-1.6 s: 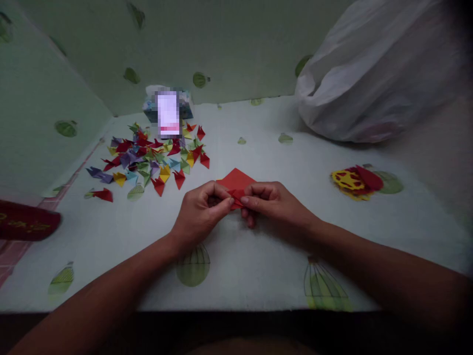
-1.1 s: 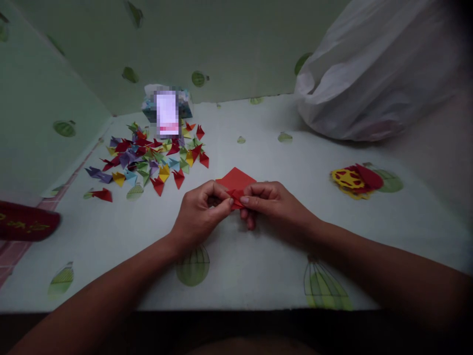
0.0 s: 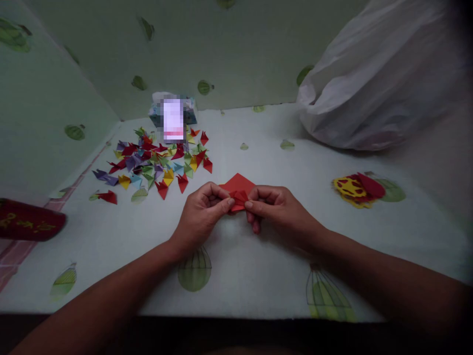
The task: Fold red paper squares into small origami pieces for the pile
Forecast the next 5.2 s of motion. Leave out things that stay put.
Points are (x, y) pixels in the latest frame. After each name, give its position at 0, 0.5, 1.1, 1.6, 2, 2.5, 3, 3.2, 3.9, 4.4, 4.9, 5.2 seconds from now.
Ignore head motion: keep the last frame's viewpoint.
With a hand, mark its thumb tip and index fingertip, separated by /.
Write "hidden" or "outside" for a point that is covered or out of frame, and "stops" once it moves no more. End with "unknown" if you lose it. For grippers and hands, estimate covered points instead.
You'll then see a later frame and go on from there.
left hand: (238, 200)/(228, 201) (237, 201)/(225, 191) (236, 200)/(226, 189) (236, 200)/(227, 191) (240, 206)/(232, 194) (238, 205)/(232, 194) (239, 206)/(233, 194) (240, 207)/(233, 195) (236, 198)/(230, 191) (242, 201)/(235, 213) (240, 204)/(233, 203) (240, 202)/(233, 201)
right hand: (241, 204)/(252, 212) (241, 203)/(254, 211) (240, 205)/(253, 212) (238, 205)/(251, 217) (239, 202)/(247, 215) (241, 200)/(249, 215) (241, 204)/(249, 216) (244, 206)/(251, 218) (235, 210)/(246, 220) (233, 210)/(247, 221) (236, 205)/(247, 217) (236, 206)/(246, 217)

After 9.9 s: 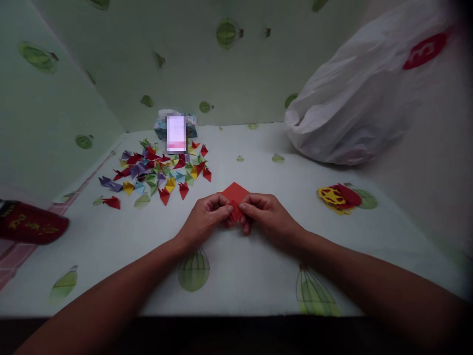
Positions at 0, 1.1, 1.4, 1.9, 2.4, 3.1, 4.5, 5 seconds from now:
right hand: (234, 205)/(243, 217) (237, 211)/(240, 211) (238, 210)/(241, 210) (237, 210)/(240, 209) (238, 205)/(240, 204) (232, 210)/(241, 219) (238, 205)/(242, 205) (238, 208)/(240, 207)

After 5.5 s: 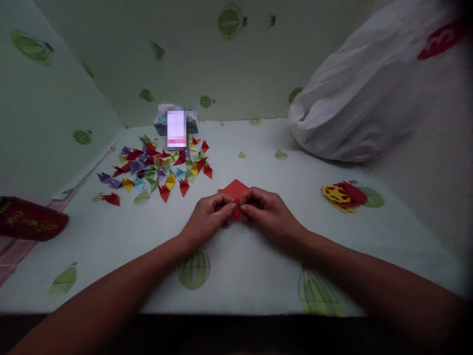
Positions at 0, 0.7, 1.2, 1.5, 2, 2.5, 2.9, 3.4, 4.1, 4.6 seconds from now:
right hand: (240, 207)/(243, 209) (238, 208)/(241, 210) (237, 204)/(242, 208) (235, 206)/(244, 214) (235, 206)/(241, 213) (236, 207)/(243, 214) (232, 211)/(236, 217) (232, 213)/(234, 225) (238, 204)/(245, 212) (238, 204)/(246, 212)

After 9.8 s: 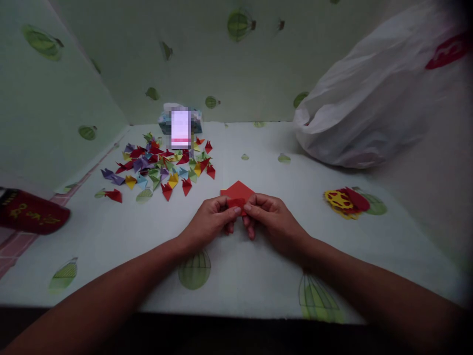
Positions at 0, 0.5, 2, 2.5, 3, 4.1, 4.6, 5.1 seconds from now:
left hand: (245, 208)/(238, 217) (244, 209)/(237, 217) (245, 210)/(239, 218) (247, 218)/(237, 224) (243, 207)/(234, 215) (246, 210)/(244, 216) (244, 207)/(239, 214) (238, 204)/(235, 211)

